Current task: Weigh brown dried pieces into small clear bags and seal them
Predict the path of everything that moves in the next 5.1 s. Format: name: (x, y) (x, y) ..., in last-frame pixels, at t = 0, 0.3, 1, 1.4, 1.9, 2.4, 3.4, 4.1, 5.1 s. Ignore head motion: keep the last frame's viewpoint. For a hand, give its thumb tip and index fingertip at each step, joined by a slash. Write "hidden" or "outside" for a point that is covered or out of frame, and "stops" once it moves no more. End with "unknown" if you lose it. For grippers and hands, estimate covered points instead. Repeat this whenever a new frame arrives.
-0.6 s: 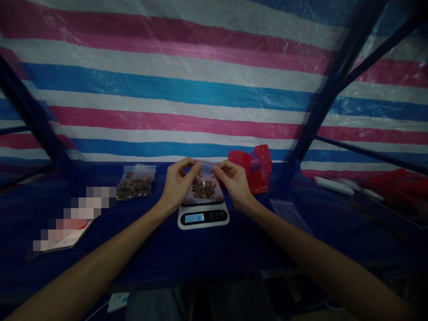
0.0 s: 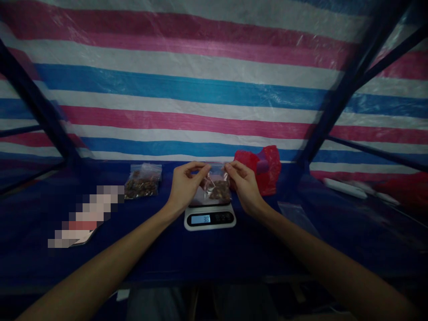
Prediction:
small clear bag of brown pieces: (216, 184) (215, 186) (216, 190) (217, 196) (210, 189) (159, 172) (169, 180) stops
left hand: (213, 167)/(211, 170) (211, 169)/(210, 173) (219, 174)/(215, 178) (222, 181)/(218, 184) (208, 169)/(207, 177) (164, 155)/(162, 159) (177, 167)/(184, 157) (210, 182)/(210, 165) (212, 183)/(214, 166)
right hand: (225, 167)/(224, 172) (221, 171)/(216, 172) (218, 174)/(219, 178) (216, 177)/(218, 185) (219, 171)/(214, 179) (240, 160)/(235, 154) (256, 170)/(249, 174) (265, 172)/(256, 172) (258, 163)/(253, 164)

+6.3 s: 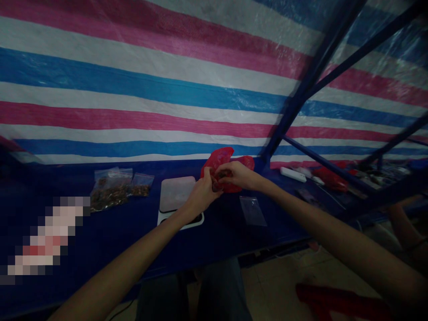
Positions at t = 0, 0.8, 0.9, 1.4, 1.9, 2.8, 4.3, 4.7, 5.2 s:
small clear cup: (215, 184) (212, 182) (211, 183) (204, 187) (206, 190) (203, 187) (201, 188) (203, 193) (203, 192)
left hand: (222, 191)/(215, 173) (220, 189)/(212, 170) (218, 190)/(212, 171) (209, 193)/(212, 186) (209, 197)/(213, 176) (210, 195)/(207, 169) (212, 200)/(207, 177) (213, 205)/(213, 189) (213, 202)/(214, 187)
right hand: (219, 182)/(214, 181) (217, 175)/(210, 179) (222, 171)/(213, 175) (225, 199)/(220, 199) (223, 197)/(220, 199) (221, 176)/(213, 174) (208, 189)/(199, 195) (233, 171)/(228, 175) (224, 171)/(218, 172)

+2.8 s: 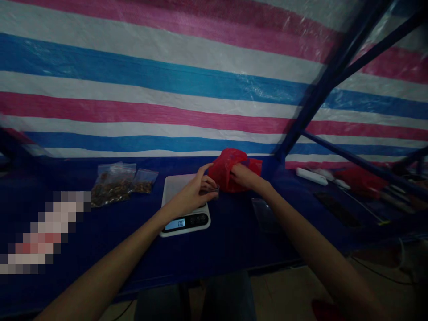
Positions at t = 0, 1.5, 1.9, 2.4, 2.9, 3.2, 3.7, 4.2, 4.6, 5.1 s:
left hand: (217, 195)/(214, 165) (220, 201)/(214, 175) (221, 206)/(221, 188) (221, 204)/(222, 186) (221, 204)/(222, 182) (220, 203)/(220, 185) (220, 203)/(220, 184) (219, 205)/(222, 191) stops
right hand: (230, 175)/(221, 172) (215, 188)/(205, 195) (244, 170)/(238, 174) (233, 169)/(226, 170) (235, 164)/(232, 164) (211, 191)/(209, 190) (223, 185)/(219, 184) (238, 176)/(232, 174) (240, 176)/(228, 175) (242, 165)/(234, 165)

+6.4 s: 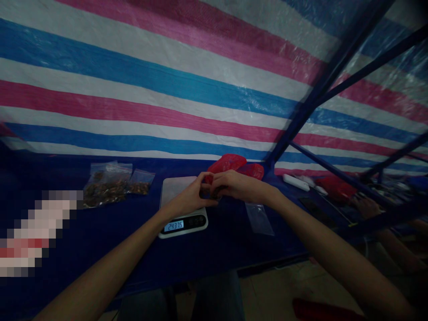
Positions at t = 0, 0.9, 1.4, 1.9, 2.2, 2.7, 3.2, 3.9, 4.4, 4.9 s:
small clear cup: (207, 189) (208, 190) (210, 200) (212, 201) (211, 202) (210, 201) (213, 202) (214, 202) (216, 202) (217, 207)
left hand: (218, 204)/(217, 178) (217, 204)/(217, 181) (217, 212)/(221, 202) (216, 212)/(221, 201) (216, 213)/(222, 203) (216, 211)/(217, 204) (217, 212)/(221, 201) (217, 211)/(222, 201) (216, 214)/(220, 198) (173, 171)/(181, 164)
right hand: (217, 194)/(212, 201) (221, 185)/(217, 187) (236, 226)/(237, 227) (227, 196)/(224, 196) (232, 206)/(228, 206) (217, 203)/(216, 203) (224, 200)/(217, 197) (217, 210)/(223, 201) (219, 202)/(217, 200) (224, 219)/(222, 199)

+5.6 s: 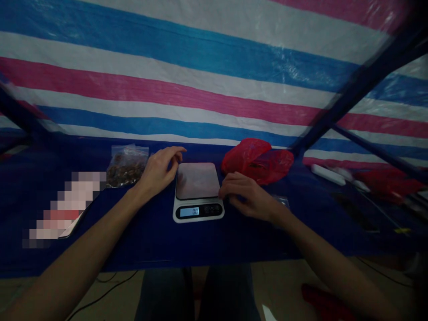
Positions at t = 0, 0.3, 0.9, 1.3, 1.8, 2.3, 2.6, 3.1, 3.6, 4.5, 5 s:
small clear cup: hidden hidden (231, 190) (228, 178) (204, 180) stops
left hand: (176, 160)/(186, 152) (178, 160)/(188, 151) (173, 159)/(183, 150) (174, 159)/(184, 150) (175, 162)/(186, 151) (174, 163)/(186, 154) (172, 162)/(184, 152) (173, 162)/(184, 151) (173, 161)/(183, 151) (176, 161)/(180, 162) (175, 157)/(180, 156)
right hand: (229, 194)/(221, 200) (228, 207)/(224, 216) (232, 196)/(228, 171) (226, 184)/(227, 154) (221, 167)/(221, 148) (227, 167)/(225, 158) (226, 169)/(222, 160) (225, 171)/(220, 163) (225, 172)/(219, 164) (253, 163)/(243, 162) (276, 199)/(272, 196)

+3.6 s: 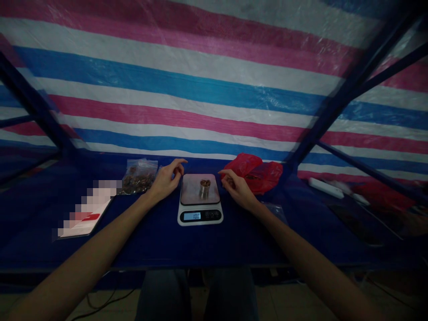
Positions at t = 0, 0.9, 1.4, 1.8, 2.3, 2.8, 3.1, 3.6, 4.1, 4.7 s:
small clear cup: (205, 189) (205, 189) (205, 189) (205, 189) (205, 189) (206, 183) (194, 175) (181, 170) (200, 164) (231, 222)
small clear zip bag: (276, 214) (276, 214) (272, 217) (252, 214) (188, 196) (182, 176) (182, 178) (176, 177) (170, 171) (171, 173)
left hand: (179, 172)/(188, 163) (182, 172)/(185, 172) (182, 166)/(186, 165) (247, 227)/(249, 197) (190, 205)/(195, 195) (187, 175)/(189, 173) (187, 179)/(188, 175) (187, 177)/(186, 172) (182, 168)/(184, 168) (180, 172)/(182, 172)
right hand: (223, 181)/(218, 175) (245, 172)/(237, 171) (271, 208)/(268, 205) (267, 211)/(264, 215) (225, 206)/(211, 199) (202, 186)/(203, 175) (191, 182)/(191, 168) (183, 172)/(172, 171) (202, 168)/(192, 163) (233, 233)/(220, 216)

